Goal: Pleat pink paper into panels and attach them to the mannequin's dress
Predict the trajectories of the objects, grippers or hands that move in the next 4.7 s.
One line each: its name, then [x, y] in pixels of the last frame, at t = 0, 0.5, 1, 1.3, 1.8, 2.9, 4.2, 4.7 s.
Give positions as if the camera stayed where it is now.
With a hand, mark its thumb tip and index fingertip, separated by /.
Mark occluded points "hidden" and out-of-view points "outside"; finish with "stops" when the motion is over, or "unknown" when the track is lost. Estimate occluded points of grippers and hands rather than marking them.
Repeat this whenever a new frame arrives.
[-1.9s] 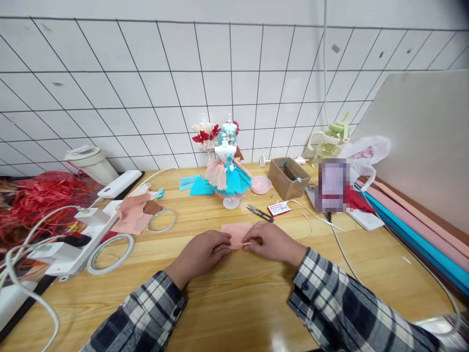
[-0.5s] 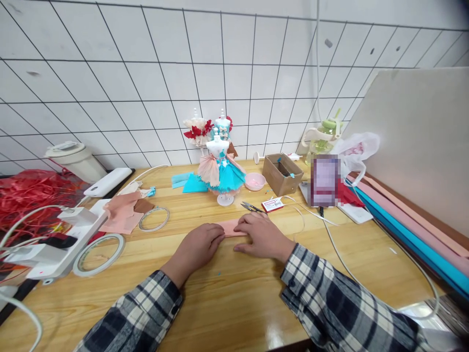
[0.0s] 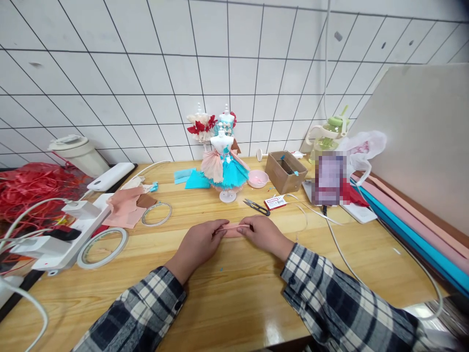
pink paper piece: [233, 231] [234, 231] [235, 230] [238, 229] [235, 232] [235, 235] [217, 224] [214, 223]
left hand: [224, 231]/[228, 224] [224, 227]/[230, 217] [230, 233]/[230, 236] [231, 230]/[232, 232] [230, 227]/[231, 225] [224, 234]/[229, 239] [224, 223]/[229, 228] [224, 224]/[224, 227]
right hand: [240, 230]/[241, 231] [241, 224]/[246, 231] [240, 224]/[245, 227] [242, 225]/[243, 219] [243, 227]/[243, 225] [244, 232]/[241, 231] [234, 235]/[230, 235] [228, 225]/[227, 225]

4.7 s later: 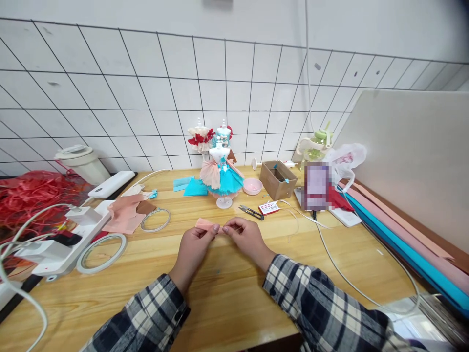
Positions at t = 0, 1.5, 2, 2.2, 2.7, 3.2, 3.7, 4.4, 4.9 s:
pink paper piece: [211, 226] [217, 223] [234, 239] [233, 242] [212, 220] [218, 226] [214, 233] [197, 225] [203, 225]
black thread snips: [251, 212] [251, 212] [251, 212] [251, 212] [251, 212] [251, 212] [251, 212] [237, 222] [223, 234]
left hand: [220, 227]/[220, 230] [227, 232]/[225, 231] [234, 248]/[231, 251] [234, 251]/[233, 254] [221, 229]/[221, 230] [225, 233]/[226, 228] [230, 237]/[228, 242] [210, 223]/[209, 224] [215, 224]/[216, 225]
right hand: [224, 228]/[223, 229] [229, 232]/[226, 234] [230, 226]/[229, 228] [229, 229]/[229, 232] [232, 227]/[231, 229] [231, 234]/[232, 237] [231, 238]/[232, 240] [239, 229]/[239, 229] [227, 234]/[229, 241]

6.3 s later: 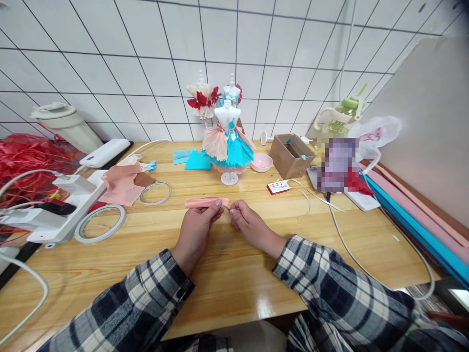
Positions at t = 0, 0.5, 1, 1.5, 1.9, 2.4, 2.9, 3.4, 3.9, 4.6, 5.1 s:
left hand: [223, 201]/[222, 201] [222, 201]/[223, 201] [221, 201]/[221, 201] [224, 205]/[224, 207] [226, 207]/[226, 209] [227, 209]/[226, 210] [226, 209]/[226, 210] [223, 206]/[222, 207] stops

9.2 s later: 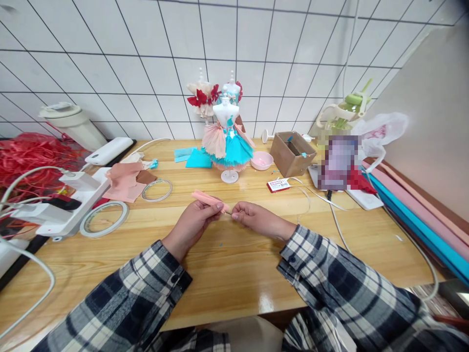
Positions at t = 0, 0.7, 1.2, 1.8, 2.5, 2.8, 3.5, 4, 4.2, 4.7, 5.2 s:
right hand: [230, 215]/[235, 219] [228, 207]/[232, 215] [229, 205]/[231, 215] [228, 206]/[233, 215] [227, 207]/[233, 216] [227, 208]/[233, 216] [230, 208]/[234, 218] stops

